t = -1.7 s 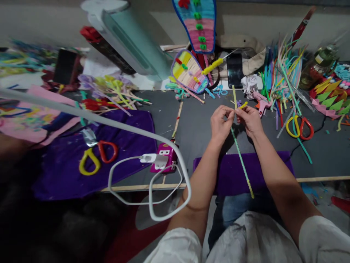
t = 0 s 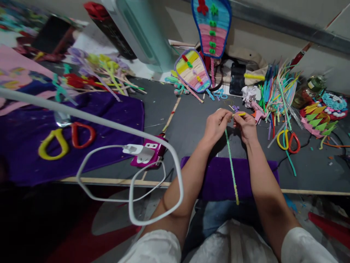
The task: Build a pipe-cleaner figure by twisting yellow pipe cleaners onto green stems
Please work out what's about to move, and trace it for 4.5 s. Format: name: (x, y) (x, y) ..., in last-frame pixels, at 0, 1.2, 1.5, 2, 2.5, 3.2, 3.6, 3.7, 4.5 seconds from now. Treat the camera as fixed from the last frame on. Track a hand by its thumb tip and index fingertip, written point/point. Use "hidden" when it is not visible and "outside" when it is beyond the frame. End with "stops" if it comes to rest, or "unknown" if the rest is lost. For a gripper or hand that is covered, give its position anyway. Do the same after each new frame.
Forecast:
left hand: (232, 114)/(232, 118) (236, 121)/(234, 119) (232, 118)/(229, 112) (233, 115)/(229, 118) (234, 116)/(227, 115) (233, 118)/(234, 114) (233, 117)/(234, 117) (234, 118)/(234, 117) (235, 121)/(233, 117)

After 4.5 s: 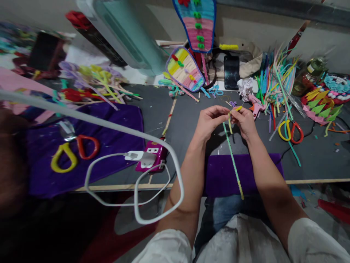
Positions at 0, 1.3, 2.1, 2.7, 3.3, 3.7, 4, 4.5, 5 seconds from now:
left hand: (231, 116)/(228, 113) (228, 109)/(226, 113) (231, 113)/(232, 107) (228, 111)/(229, 115) (231, 117)/(230, 115) (229, 117)/(230, 114) (228, 117)/(229, 116) (229, 116)/(228, 116) (229, 110)/(226, 114)

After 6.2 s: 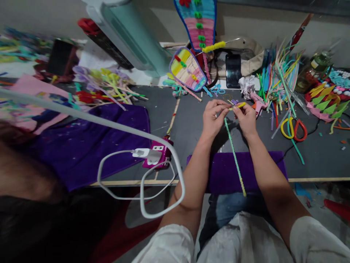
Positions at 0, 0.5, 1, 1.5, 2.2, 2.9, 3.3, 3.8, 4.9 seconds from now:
left hand: (232, 109)/(232, 110) (228, 110)/(230, 114) (231, 114)/(231, 111) (231, 113)/(228, 112) (229, 107)/(227, 110) (231, 107)/(226, 109) (230, 109)/(226, 110) (226, 108)/(223, 110) (226, 110)/(223, 111)
right hand: (232, 105)/(234, 109) (231, 108)/(234, 110) (231, 108)/(233, 112) (229, 108)/(232, 113) (232, 106)/(233, 110) (239, 103)/(239, 109) (238, 104)/(238, 109) stops

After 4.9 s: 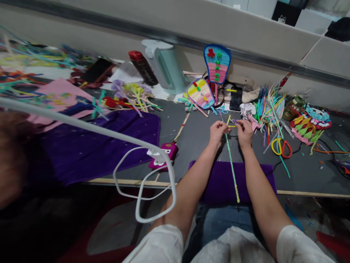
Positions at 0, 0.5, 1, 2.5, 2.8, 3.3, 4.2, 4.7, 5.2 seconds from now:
thin wire frame wrapped with yellow pipe cleaners: (231, 126) (226, 125) (223, 125) (233, 125) (233, 125) (234, 126) (237, 124) stops
left hand: (228, 126)/(225, 127) (224, 122)/(223, 121) (222, 119)/(221, 118) (230, 124)/(227, 123) (230, 124)/(227, 123) (228, 127)/(227, 122) (234, 128)/(232, 129) (233, 128)/(233, 127) (235, 127)/(231, 126)
right hand: (238, 124)/(237, 124) (245, 123)/(245, 120) (238, 126)/(235, 126) (234, 124)/(235, 126) (234, 124)/(235, 125) (231, 126)/(232, 128) (236, 123)/(236, 126) stops

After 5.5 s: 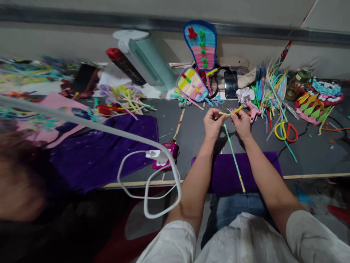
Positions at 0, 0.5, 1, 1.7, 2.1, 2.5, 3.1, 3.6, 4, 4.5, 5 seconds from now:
left hand: (229, 116)/(222, 114) (228, 116)/(221, 117) (227, 117)/(226, 113) (231, 118)/(229, 118) (229, 118)/(228, 118) (229, 121)/(228, 116) (230, 120)/(227, 116) (229, 120)/(225, 117) (227, 120)/(224, 118) (226, 115)/(221, 117) (226, 117)/(226, 113)

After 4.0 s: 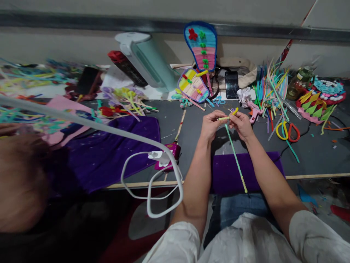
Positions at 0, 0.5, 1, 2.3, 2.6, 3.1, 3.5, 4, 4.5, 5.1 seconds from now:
left hand: (229, 120)/(226, 118) (228, 115)/(222, 118) (227, 117)/(227, 113) (228, 119)/(227, 116) (228, 119)/(226, 117) (228, 112)/(225, 116) (226, 111)/(225, 118) (225, 115)/(226, 114) (228, 113)/(228, 117) (228, 115)/(227, 119)

